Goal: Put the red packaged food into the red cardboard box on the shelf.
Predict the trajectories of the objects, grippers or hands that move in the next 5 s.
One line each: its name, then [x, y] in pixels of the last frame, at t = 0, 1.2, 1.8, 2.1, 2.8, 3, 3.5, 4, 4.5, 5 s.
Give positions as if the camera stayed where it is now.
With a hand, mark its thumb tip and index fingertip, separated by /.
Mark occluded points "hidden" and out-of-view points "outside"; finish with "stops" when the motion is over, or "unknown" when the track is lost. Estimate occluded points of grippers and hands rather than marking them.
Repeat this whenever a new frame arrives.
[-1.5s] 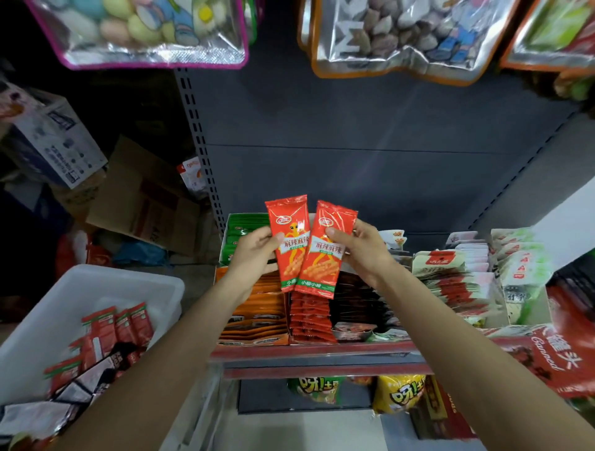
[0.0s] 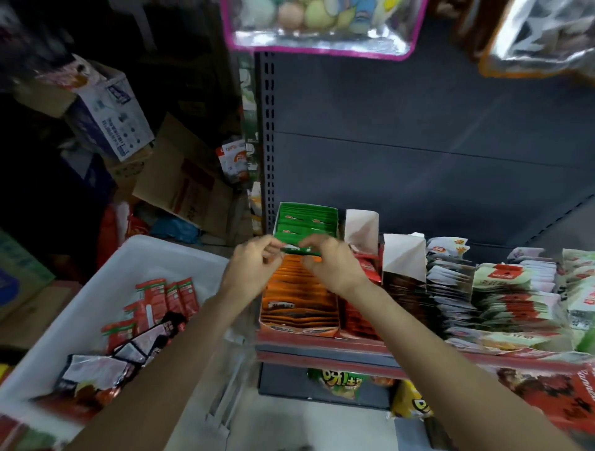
bunch of red snack packets: [167, 298] [157, 293] [137, 304] [156, 292] [321, 238] [362, 226] [376, 225] [362, 239] [361, 222] [361, 222]
left hand: [280, 253]/[283, 246] [125, 313]/[136, 302] [126, 285]/[144, 295] [134, 293]/[139, 272] [305, 232]/[305, 225] [350, 226]/[345, 214] [364, 227]/[362, 217] [358, 233]/[364, 219] [301, 244]/[303, 236] [112, 317]/[117, 315]
right hand: [304, 256]/[298, 240] [166, 292]/[164, 295] [147, 299]/[133, 299] [156, 278]/[162, 277] [330, 234]/[337, 230] [371, 222]/[380, 210] [383, 229]/[394, 219] [368, 236]/[365, 224] [311, 246]/[306, 235] [155, 301]/[173, 291]

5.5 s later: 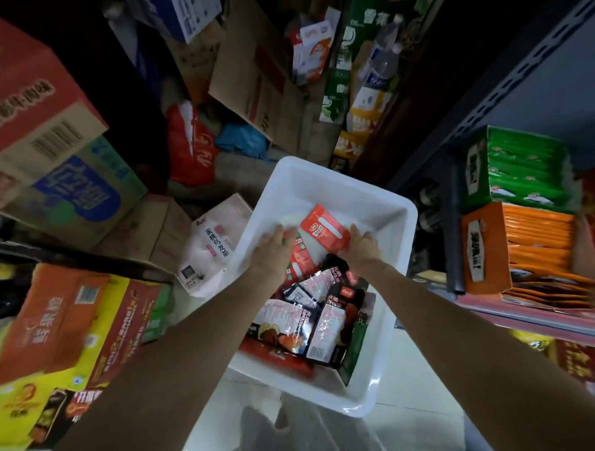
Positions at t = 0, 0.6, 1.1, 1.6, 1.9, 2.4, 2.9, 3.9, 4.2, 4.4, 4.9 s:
red snack packet: [326, 229] [334, 220] [356, 218] [411, 205] [416, 206] [369, 196] [322, 169] [469, 167] [553, 193] [560, 187] outside
bunch of red snack packets: [297, 260] [293, 262] [337, 178] [359, 176] [368, 181] [334, 176] [284, 143] [453, 126] [577, 175] [578, 175] outside
left hand: [273, 270]/[294, 224] [282, 240]/[289, 240] [315, 182]/[315, 178] [375, 244]/[392, 233] [391, 246]/[378, 189] [371, 213]/[329, 159] [319, 182]/[288, 158] [476, 183]/[446, 142] [546, 235]/[549, 186] [552, 223]/[553, 183] outside
right hand: [338, 251]/[353, 229] [348, 229]/[348, 231] [380, 209]/[364, 209] [387, 212]/[393, 209] [390, 208]/[397, 204] [392, 182]/[364, 187] [410, 180]/[394, 172] [583, 210]/outside outside outside outside

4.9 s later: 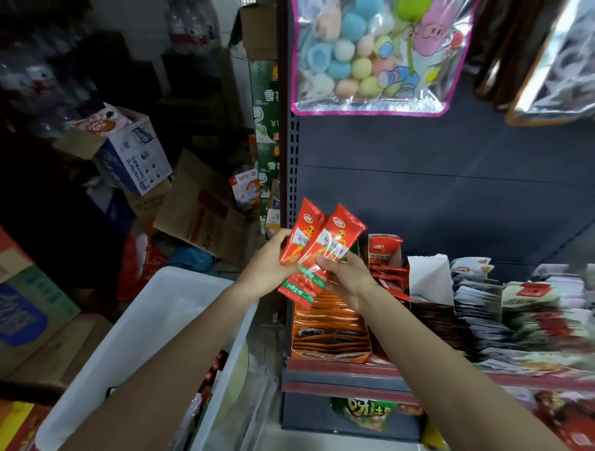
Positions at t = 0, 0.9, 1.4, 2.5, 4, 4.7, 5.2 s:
red snack packet: [321, 256] [405, 250] [450, 217] [398, 233] [393, 239] [388, 245] [367, 246]
bunch of red snack packets: [303, 234] [390, 241] [435, 211] [397, 226] [394, 235] [388, 240] [366, 242]
left hand: [308, 262]/[300, 234] [389, 253]/[384, 236] [378, 258]/[384, 243] [386, 248]/[380, 227] [382, 250]/[380, 227] [357, 250]/[358, 230] [179, 328]/[183, 324]
right hand: [314, 258]/[317, 252] [388, 265]/[390, 249] [421, 232]/[434, 220] [395, 246]/[403, 232] [394, 263]/[387, 233] [386, 253]/[379, 231] [216, 331]/[212, 322]

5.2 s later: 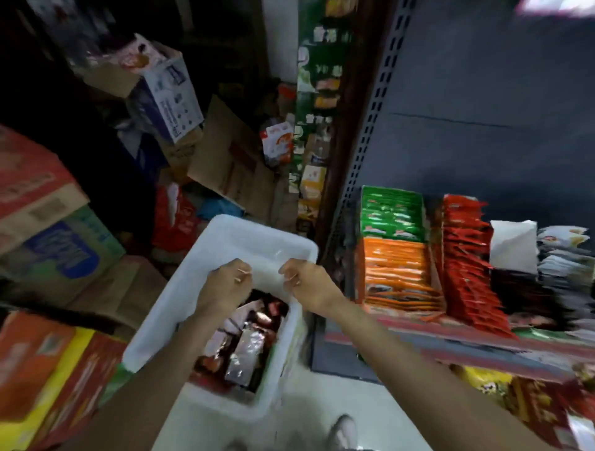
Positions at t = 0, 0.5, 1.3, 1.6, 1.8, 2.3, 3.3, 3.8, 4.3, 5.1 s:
black and orange snack packet: [214, 352] [204, 350] [183, 288] [171, 270] [156, 260] [201, 262] [195, 284] [200, 289] [208, 265] [209, 283]
bunch of black and orange snack packets: [247, 354] [232, 353] [227, 299] [216, 271] [205, 272] [202, 277] [202, 283] [216, 289] [211, 286] [216, 284]
left hand: [247, 276]/[250, 273] [199, 360]/[206, 319] [186, 289]/[179, 286] [180, 269]/[173, 268] [168, 264]/[163, 255] [202, 291]/[214, 247] [190, 247]/[206, 261] [202, 260]/[197, 250] [216, 279]/[214, 274] [216, 265]/[211, 249]
right hand: [289, 281]/[281, 272] [238, 345]/[258, 298] [263, 287]/[266, 298] [257, 264]/[256, 272] [253, 263]/[253, 266] [243, 271]/[222, 268] [229, 266]/[234, 269] [239, 278]/[249, 255] [243, 268]/[244, 254] [235, 265]/[252, 249]

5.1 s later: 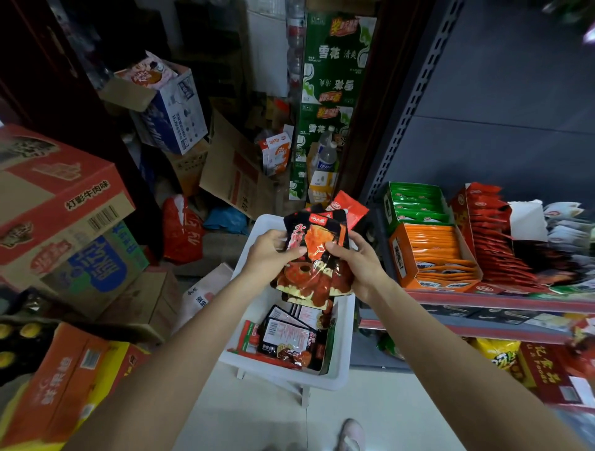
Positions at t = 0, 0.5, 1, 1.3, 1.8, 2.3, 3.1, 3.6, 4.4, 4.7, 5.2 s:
black and orange snack packet: [311, 259] [329, 248] [474, 238] [573, 220] [573, 204] [526, 189] [488, 183] [481, 183] [535, 175] outside [571, 197]
bunch of black and orange snack packets: [327, 256] [361, 258] [493, 232] [578, 212] [571, 194] [523, 182] [484, 173] [478, 174] [530, 165] outside [575, 188]
red snack packet: [347, 210] [390, 210] [541, 187] outside outside [587, 187] [535, 160] [505, 174] hidden hidden hidden
left hand: [306, 247]/[293, 235] [318, 236]/[313, 231] [463, 229]/[437, 207] [554, 215]/[524, 200] [554, 193]/[508, 184] [493, 187]/[495, 183] [470, 180]/[446, 171] [467, 179]/[435, 170] [514, 171]/[476, 162] [569, 179]/[562, 165] [548, 203]/[536, 182]
right hand: [324, 244]/[330, 232] [364, 245]/[367, 234] [486, 229]/[499, 207] [569, 206]/[575, 198] outside [578, 164]/[578, 173] [511, 155]/[533, 152] [490, 177]/[495, 174] [538, 182]/[530, 170] [590, 189]/outside [564, 209]/[568, 184]

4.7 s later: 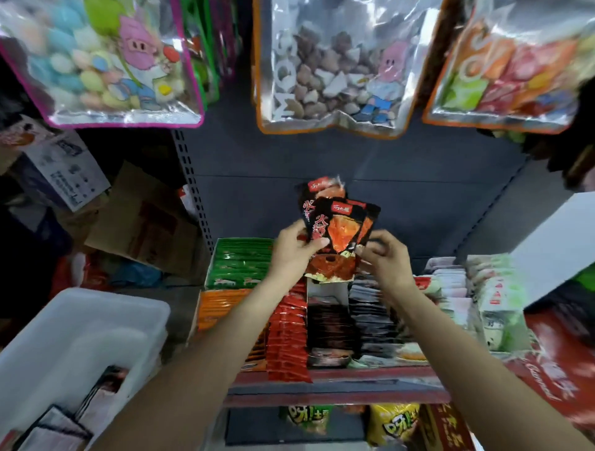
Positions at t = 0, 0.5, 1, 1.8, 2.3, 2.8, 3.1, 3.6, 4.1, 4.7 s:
black and orange snack packet: [335, 240] [327, 262] [342, 265] [335, 267] [335, 276] [336, 282] [332, 287] [313, 289] hidden hidden
bunch of black and orange snack packets: [335, 230] [329, 251] [334, 254] [327, 258] [334, 268] [336, 277] [332, 284] [312, 284] hidden hidden
black and orange snack packet: [102, 398] [102, 398] [102, 398] [102, 398] [102, 398] [102, 398] [102, 398] [102, 396] [103, 394] [94, 372]
left hand: [325, 240]/[321, 225] [320, 266]/[312, 241] [327, 268]/[313, 255] [325, 272]/[312, 259] [323, 274]/[323, 263] [326, 270]/[329, 259] [323, 276]/[326, 261] [136, 327]/[141, 325] [21, 441]/[32, 423] [42, 400]/[50, 379]
right hand: [356, 248]/[359, 243] [344, 269]/[347, 241] [353, 263]/[354, 247] [342, 279]/[347, 263] [343, 281]/[351, 262] [344, 274]/[343, 271] [343, 282]/[335, 270] [166, 337]/[159, 325] [75, 418]/[114, 375] [106, 348]/[109, 349]

